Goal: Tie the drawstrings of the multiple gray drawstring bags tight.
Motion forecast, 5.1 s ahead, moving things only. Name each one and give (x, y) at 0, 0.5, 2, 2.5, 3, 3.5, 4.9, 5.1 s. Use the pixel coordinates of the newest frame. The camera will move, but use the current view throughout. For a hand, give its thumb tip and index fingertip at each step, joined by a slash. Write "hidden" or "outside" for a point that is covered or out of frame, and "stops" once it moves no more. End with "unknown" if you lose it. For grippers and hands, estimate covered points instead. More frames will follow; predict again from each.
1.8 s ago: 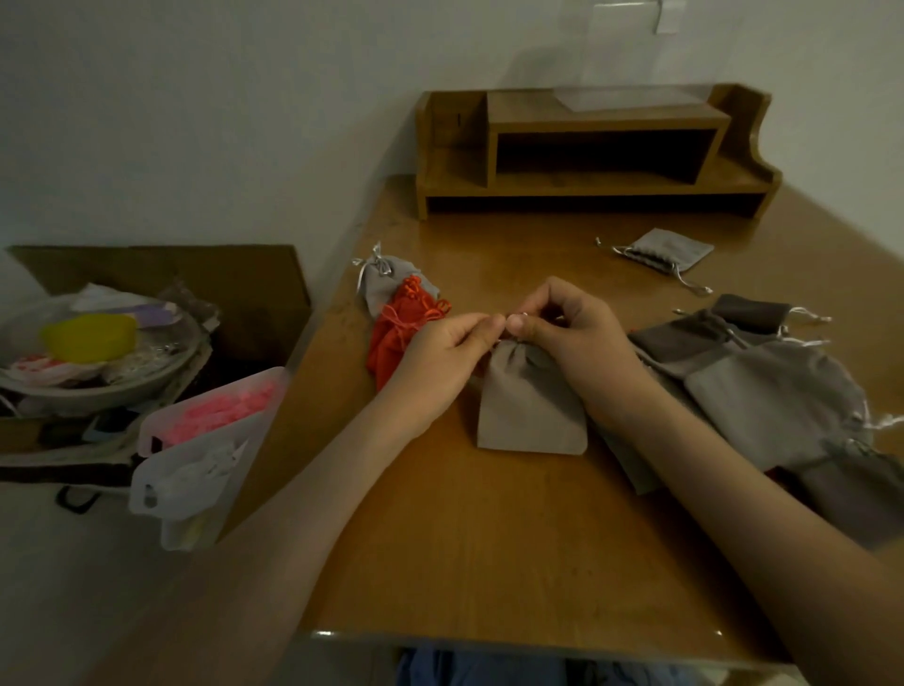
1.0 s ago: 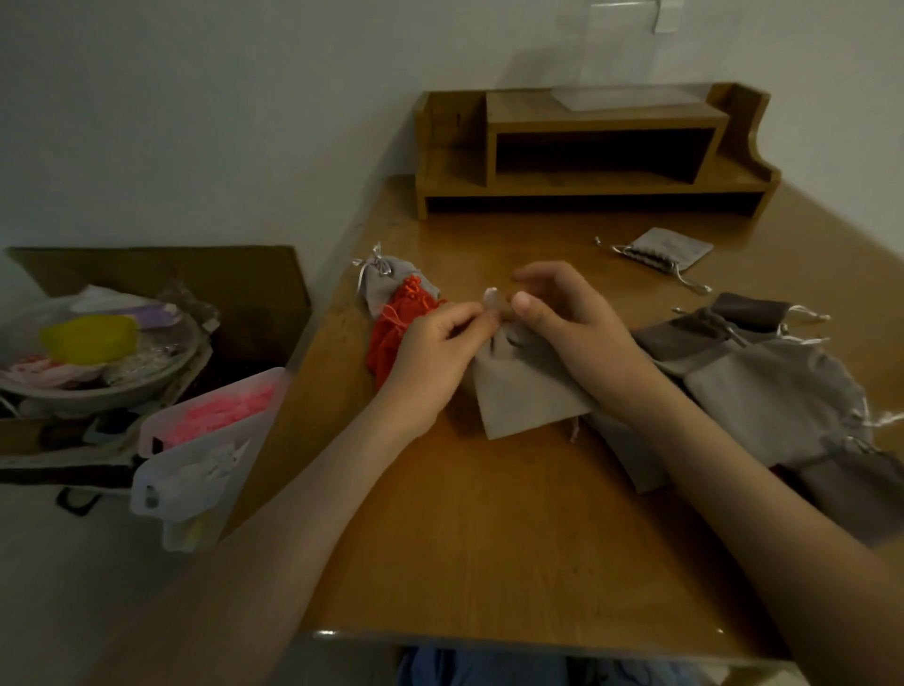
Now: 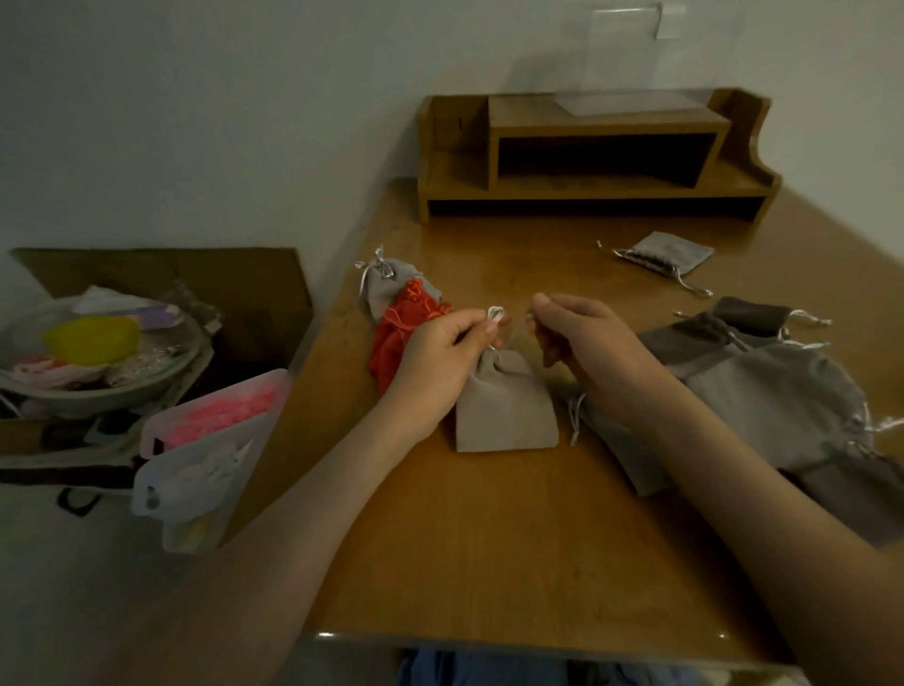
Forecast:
small gray drawstring bag: (504, 405) (510, 405) (492, 406) (509, 400) (524, 406) (488, 426) (481, 374) (485, 373)
left hand: (493, 317)/(511, 324) (490, 320)/(510, 327) (494, 315)/(506, 317) (502, 320)/(508, 323) (500, 337)/(500, 333) (490, 362)/(486, 343) (504, 323)/(482, 316) (498, 319)/(483, 328)
right hand: (533, 296)/(520, 326) (504, 328)/(493, 325) (495, 332)/(489, 347) (504, 332)/(494, 343) (503, 329)/(501, 345) (488, 350)/(487, 363) (507, 334)/(488, 345) (507, 334)/(491, 343)

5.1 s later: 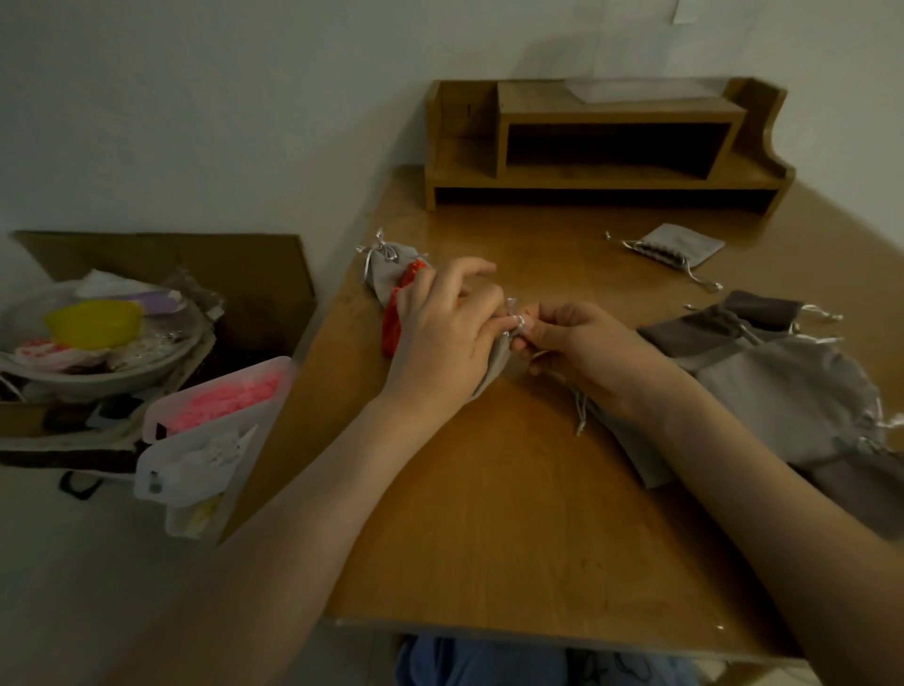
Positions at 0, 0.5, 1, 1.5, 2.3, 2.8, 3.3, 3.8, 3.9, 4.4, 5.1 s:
small gray drawstring bag: (494, 362) (515, 368) (462, 378) (472, 410) (462, 393) stops
small gray drawstring bag: hidden hidden hidden hidden (529, 374) (504, 336) (509, 297) (525, 353) (527, 370) (520, 378) (537, 362)
small gray drawstring bag: (643, 453) (643, 453) (643, 453) (664, 434) (600, 394) (590, 393) (606, 400) stops
left hand: (507, 308)/(491, 317) (507, 321)/(499, 334) (435, 296)/(426, 328) (493, 302)/(500, 298) (523, 318)/(519, 350) (476, 271)/(496, 298) (465, 259)/(498, 274) (470, 263)/(494, 255) (480, 298)/(510, 285) (484, 279)/(477, 318) (493, 299)/(470, 353)
right hand: (515, 323)/(499, 332) (549, 303)/(534, 313) (536, 315)/(530, 311) (574, 364)/(563, 359) (557, 308)/(521, 303) (562, 301)/(569, 326) (534, 278)/(504, 296) (532, 311)/(519, 327) (526, 305)/(509, 331) (547, 305)/(533, 302) (589, 282)/(585, 275)

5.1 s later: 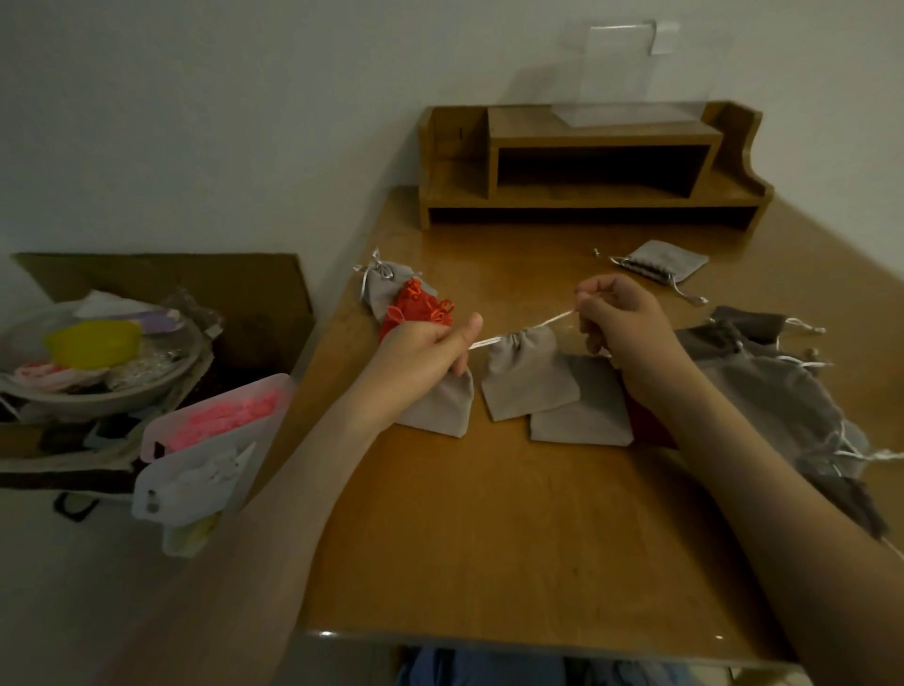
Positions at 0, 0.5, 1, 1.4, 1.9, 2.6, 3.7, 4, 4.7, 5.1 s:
small gray drawstring bag: (528, 376) (519, 372) (534, 384) (542, 382) (529, 391) (529, 410) (506, 382) (504, 296) (540, 385) (535, 389)
left hand: (484, 316)/(464, 368) (470, 287)/(493, 301) (511, 344)/(527, 346) (528, 341)/(537, 367) (483, 292)/(513, 315) (496, 330)/(496, 320) (471, 294)/(484, 293) (432, 276)/(454, 327) (493, 299)/(488, 348) (481, 294)/(476, 308)
right hand: (577, 298)/(573, 291) (551, 295)/(544, 293) (511, 338)/(510, 339) (511, 308)/(501, 305) (507, 337)/(504, 349) (520, 334)/(496, 334) (536, 315)/(531, 325) (575, 286)/(569, 289) (516, 315)/(522, 314) (505, 338)/(499, 344)

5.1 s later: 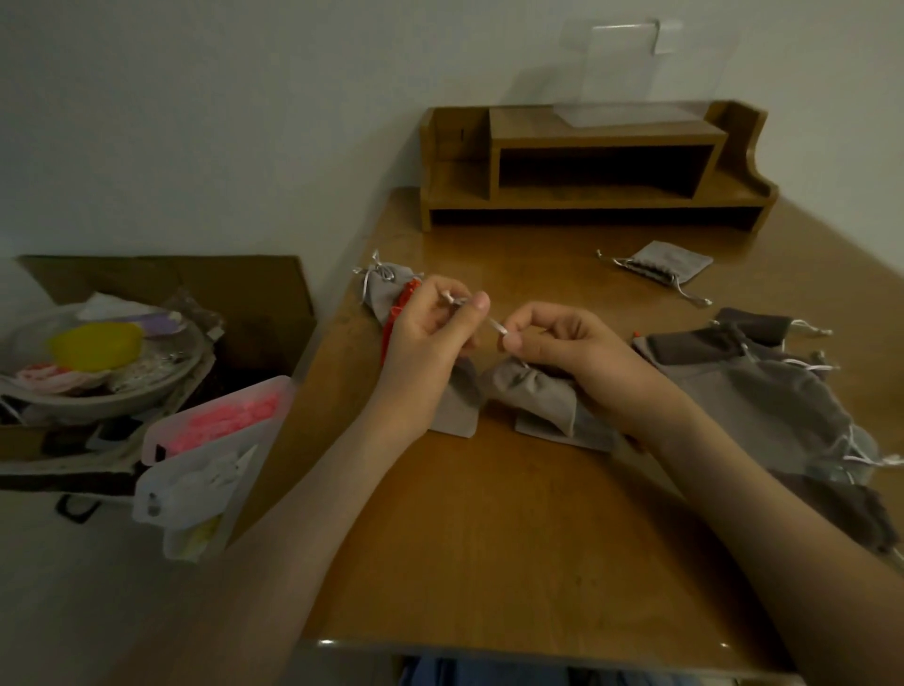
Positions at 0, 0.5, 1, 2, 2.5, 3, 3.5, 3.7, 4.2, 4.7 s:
small gray drawstring bag: (537, 393) (531, 382) (537, 383) (565, 423) (550, 373) (520, 384) (516, 399) (514, 397) (519, 399) (507, 393)
left hand: (483, 297)/(477, 311) (507, 306)/(524, 323) (493, 307)/(505, 316) (534, 353)/(551, 367) (504, 319)/(529, 323) (494, 299)/(515, 314) (491, 303)/(512, 326) (499, 308)/(529, 335) (511, 322)/(527, 327) (495, 328)/(510, 349)
right hand: (507, 342)/(500, 348) (519, 310)/(505, 309) (525, 301)/(521, 308) (511, 330)/(501, 337) (530, 288)/(515, 302) (510, 332)/(496, 343) (502, 346)/(490, 362) (514, 326)/(497, 353) (514, 332)/(499, 350) (511, 340)/(495, 347)

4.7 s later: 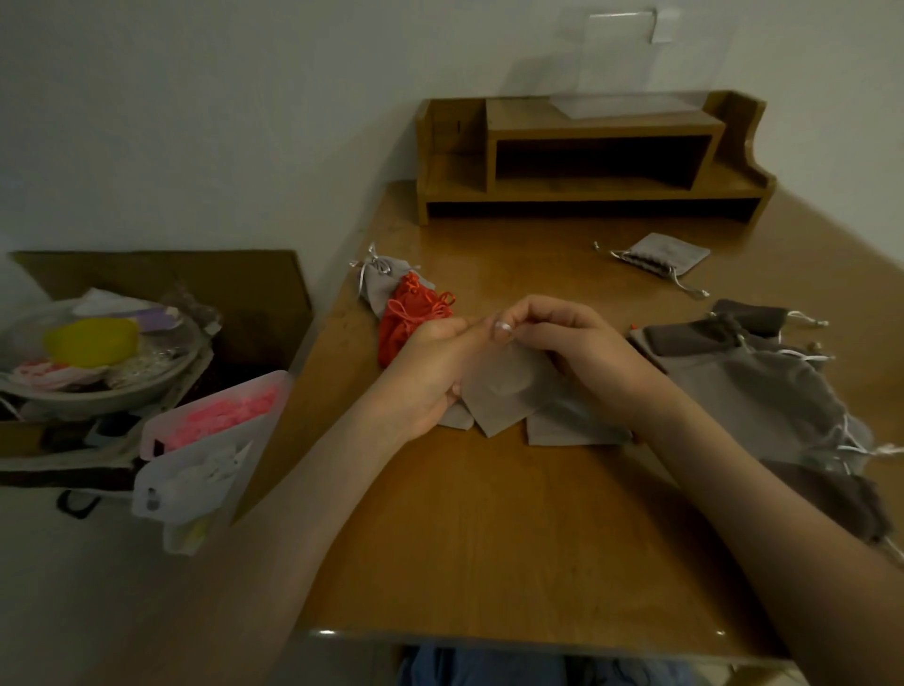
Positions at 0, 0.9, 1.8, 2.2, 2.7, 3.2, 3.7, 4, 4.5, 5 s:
small gray drawstring bag: (503, 385) (506, 391) (518, 388) (517, 387) (511, 382) (503, 381) (516, 391) (516, 396) (521, 397) (521, 388)
left hand: (491, 320)/(506, 341) (495, 320)/(504, 363) (502, 330)/(517, 308) (496, 331)/(504, 340) (488, 321)/(506, 325) (488, 307)/(508, 308) (497, 316)/(515, 314) (496, 324)/(504, 330) (496, 350)/(497, 343) (491, 325)/(488, 332)
right hand: (507, 331)/(491, 339) (496, 335)/(492, 317) (503, 327)/(486, 321) (511, 321)/(505, 323) (495, 339)/(495, 342) (489, 323)/(488, 334) (497, 326)/(486, 341) (494, 332)/(488, 347) (492, 345)/(491, 364) (500, 313)/(492, 339)

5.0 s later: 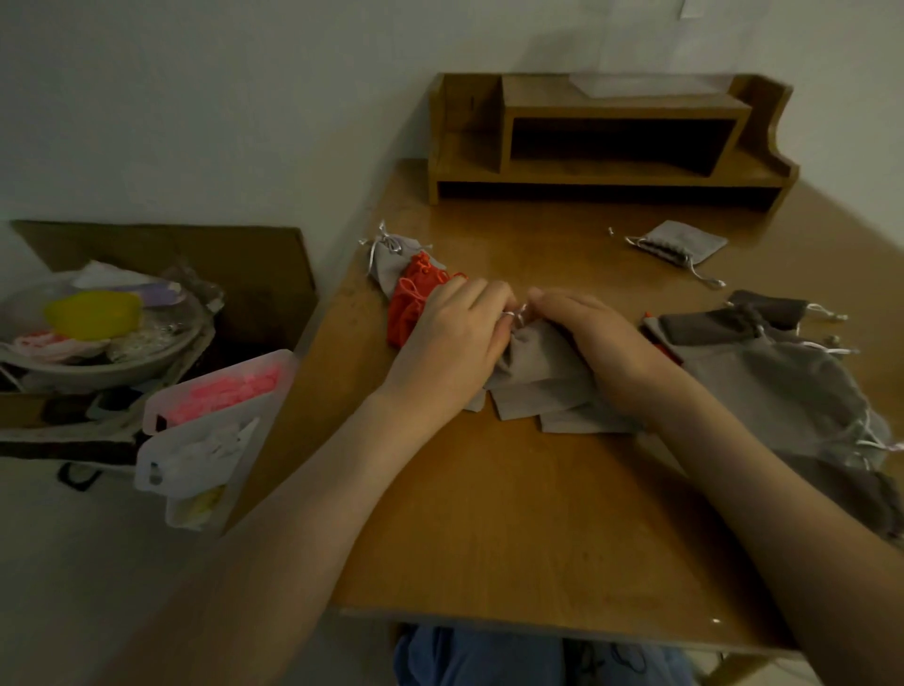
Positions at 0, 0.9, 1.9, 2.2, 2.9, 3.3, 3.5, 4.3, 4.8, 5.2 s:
small gray drawstring bag: (538, 372) (543, 372) (556, 345) (480, 360) (470, 399) stops
small gray drawstring bag: (586, 416) (586, 416) (586, 416) (586, 416) (541, 372) (561, 366) (542, 357) (549, 363) (520, 341) (540, 368)
left hand: (507, 307)/(503, 315) (516, 295)/(511, 298) (520, 285)/(511, 280) (474, 278)/(479, 287) (533, 316)/(521, 284) (505, 286)/(514, 289) (480, 273)/(500, 271) (491, 306)/(473, 310) (450, 241)/(453, 297) (500, 305)/(514, 295)
right hand: (516, 294)/(507, 322) (530, 306)/(523, 314) (552, 268)/(545, 283) (560, 285)/(542, 284) (526, 311)/(519, 300) (575, 289)/(563, 241) (576, 296)/(569, 235) (600, 269)/(595, 260) (591, 263)/(588, 265) (534, 302)/(536, 303)

